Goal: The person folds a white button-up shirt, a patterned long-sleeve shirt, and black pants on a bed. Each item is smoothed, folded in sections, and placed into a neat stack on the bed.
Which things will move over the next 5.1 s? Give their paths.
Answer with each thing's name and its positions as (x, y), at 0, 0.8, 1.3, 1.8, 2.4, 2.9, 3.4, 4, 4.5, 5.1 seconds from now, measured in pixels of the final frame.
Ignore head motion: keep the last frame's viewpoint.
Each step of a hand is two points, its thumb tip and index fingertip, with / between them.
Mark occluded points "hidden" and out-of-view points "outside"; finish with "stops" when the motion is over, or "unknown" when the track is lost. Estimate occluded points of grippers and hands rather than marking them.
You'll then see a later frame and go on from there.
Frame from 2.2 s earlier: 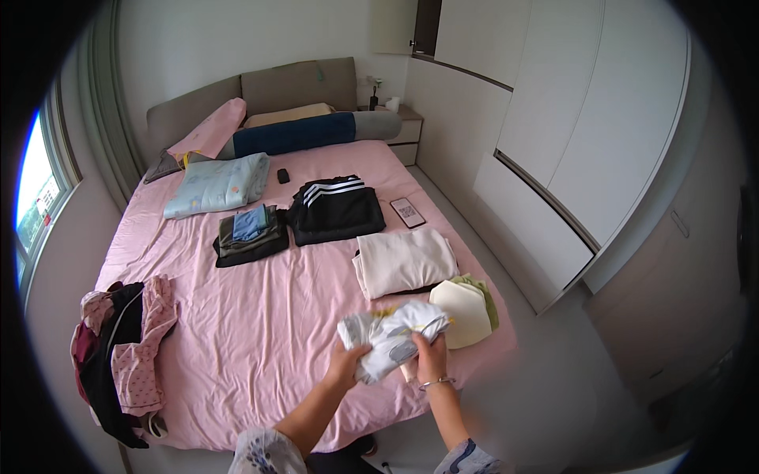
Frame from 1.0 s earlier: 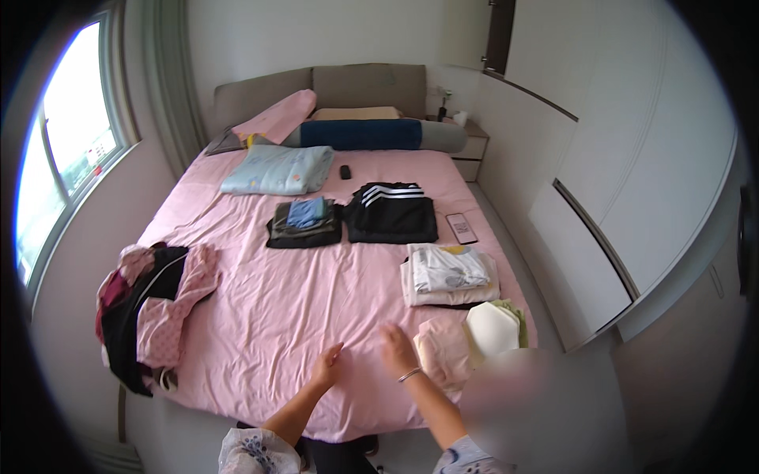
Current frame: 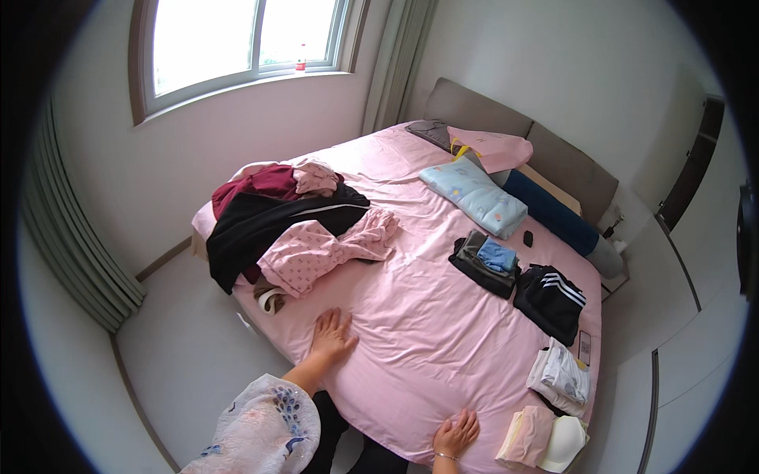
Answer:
black pants with white side stripe: (273, 220) (273, 220) (273, 220) (273, 220) (305, 210) (417, 231) (388, 360) (391, 420) (405, 429) (493, 320)
pink patterned garment: (323, 249) (340, 264) (345, 263) (353, 249) (316, 321) stops
left hand: (356, 338)/(349, 314) (357, 295)/(357, 295) (353, 261)/(341, 258) (351, 199)/(353, 203) (293, 214)/(285, 215) (423, 307)/(422, 297) outside/(380, 468) (389, 416)/(397, 407) (417, 371)/(414, 360) (431, 218)/(434, 205)
right hand: (449, 422)/(467, 412) (450, 420)/(467, 411) (451, 422)/(467, 412) (453, 421)/(469, 411) (450, 421)/(467, 412) (454, 421)/(470, 412) (451, 431)/(444, 429) (452, 440)/(449, 435) (488, 436)/(488, 430) (614, 338)/(622, 326)

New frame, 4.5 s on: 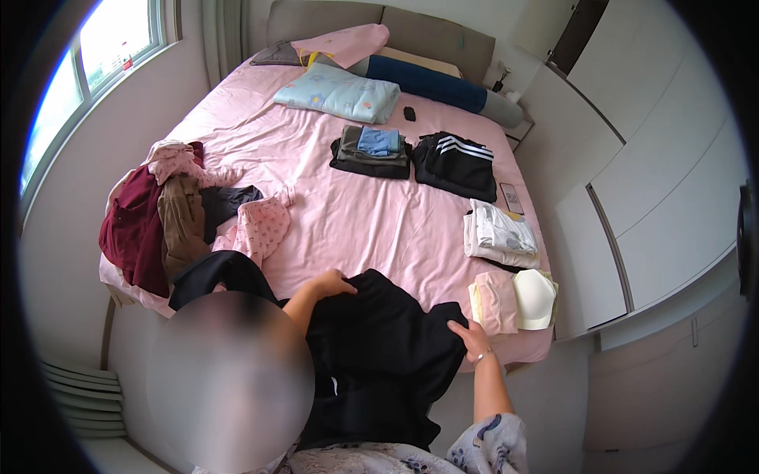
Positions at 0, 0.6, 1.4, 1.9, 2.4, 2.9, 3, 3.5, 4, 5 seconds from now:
black pants with white side stripe: (374, 350) (382, 222) (322, 281) (328, 302) (331, 306) (330, 317) (326, 322) (299, 305) (310, 310) (209, 345)
left hand: (351, 288)/(343, 279) (267, 135)/(264, 120) (272, 333)/(272, 327) (283, 374)/(282, 370) (293, 379)/(291, 374) (294, 376)/(286, 369) (297, 369)/(287, 360) (288, 360)/(294, 353) (281, 373)/(273, 354) (168, 432)/(164, 406)
right hand: (453, 321)/(451, 314) (537, 182)/(540, 166) (391, 351)/(398, 347) (406, 369)/(405, 367) (398, 372)/(400, 371) (396, 365)/(407, 354) (382, 358)/(393, 346) (310, 367)/(309, 352) (337, 353)/(322, 343) (264, 270)/(258, 267)

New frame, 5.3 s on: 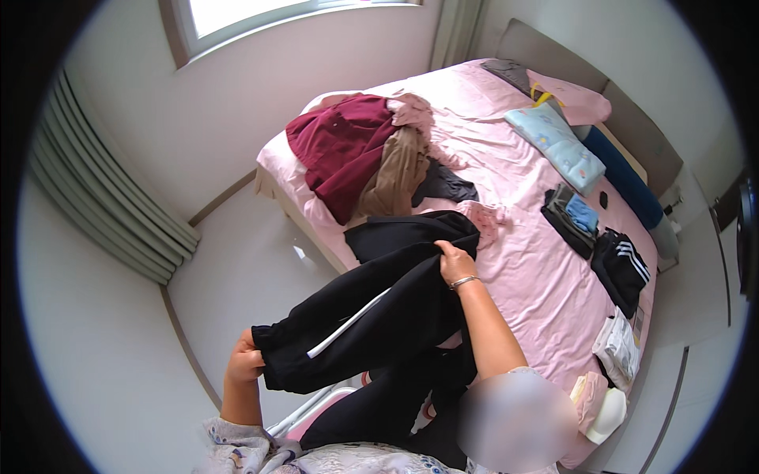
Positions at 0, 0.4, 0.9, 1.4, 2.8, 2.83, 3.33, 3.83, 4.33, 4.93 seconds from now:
black pants with white side stripe: (379, 302) (416, 334) (572, 431) (533, 308) (534, 314) (533, 313) (515, 309) (536, 317) (515, 303) (504, 290)
left hand: (267, 358)/(284, 337) (291, 331)/(304, 310) (445, 317)/(461, 290) (439, 186)/(440, 180) (447, 305)/(461, 298) (446, 307)/(461, 299) (447, 318)/(464, 303) (458, 329)/(469, 311) (462, 336)/(474, 322) (415, 211)/(419, 215)
right hand: (446, 254)/(439, 243) (522, 313)/(519, 308) unknown

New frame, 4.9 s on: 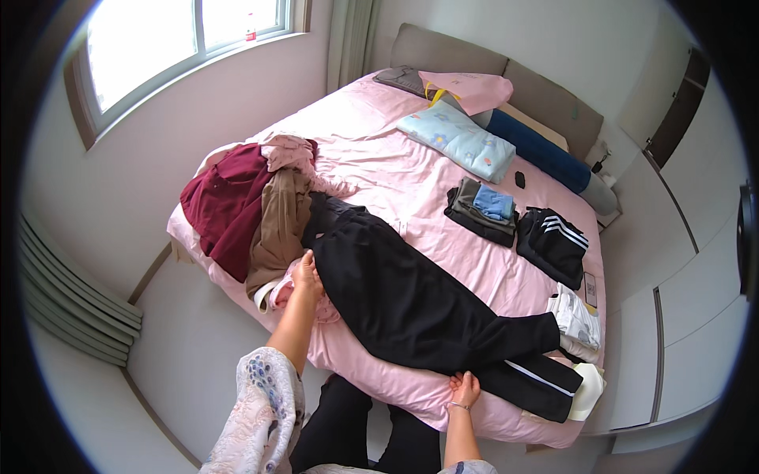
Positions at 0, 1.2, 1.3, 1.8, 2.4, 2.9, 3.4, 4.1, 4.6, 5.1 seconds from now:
black pants with white side stripe: (421, 306) (361, 299) (354, 302) (378, 316) (364, 311) (373, 325) (371, 317) (380, 332) (394, 336) (389, 334)
left hand: (310, 251)/(316, 254) (235, 194)/(247, 193) (219, 220)/(228, 221) (393, 345)/(397, 334) (359, 339)/(363, 325) (349, 366)/(354, 358) unknown
right hand: (469, 370)/(466, 370) (400, 332)/(384, 329) (384, 348)/(370, 348) (498, 393)/(490, 392) (497, 343)/(501, 346) (498, 424)/(499, 422) (498, 396)/(495, 400) (510, 388)/(514, 388) (533, 394)/(542, 383) (535, 380)/(544, 370)

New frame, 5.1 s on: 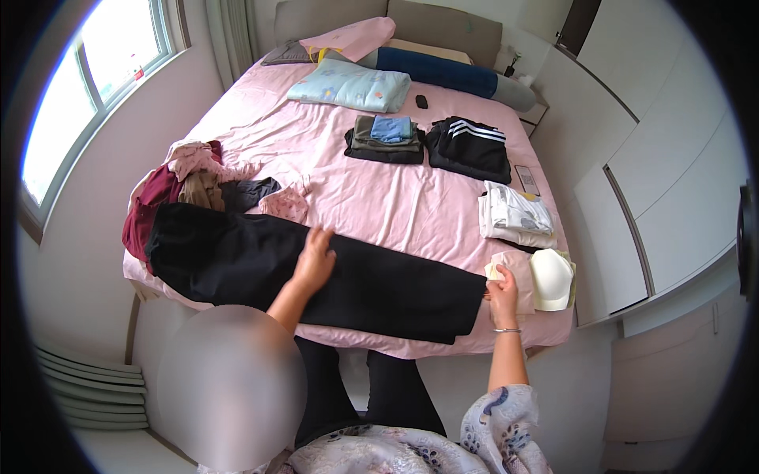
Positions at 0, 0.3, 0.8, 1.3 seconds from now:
left hand: (330, 254)/(331, 232) (342, 330)/(344, 311) (385, 346)/(391, 323) (398, 296)/(402, 304)
right hand: (489, 281)/(495, 269) (467, 321)/(466, 323) (474, 327)/(474, 333) (488, 308)/(484, 311)

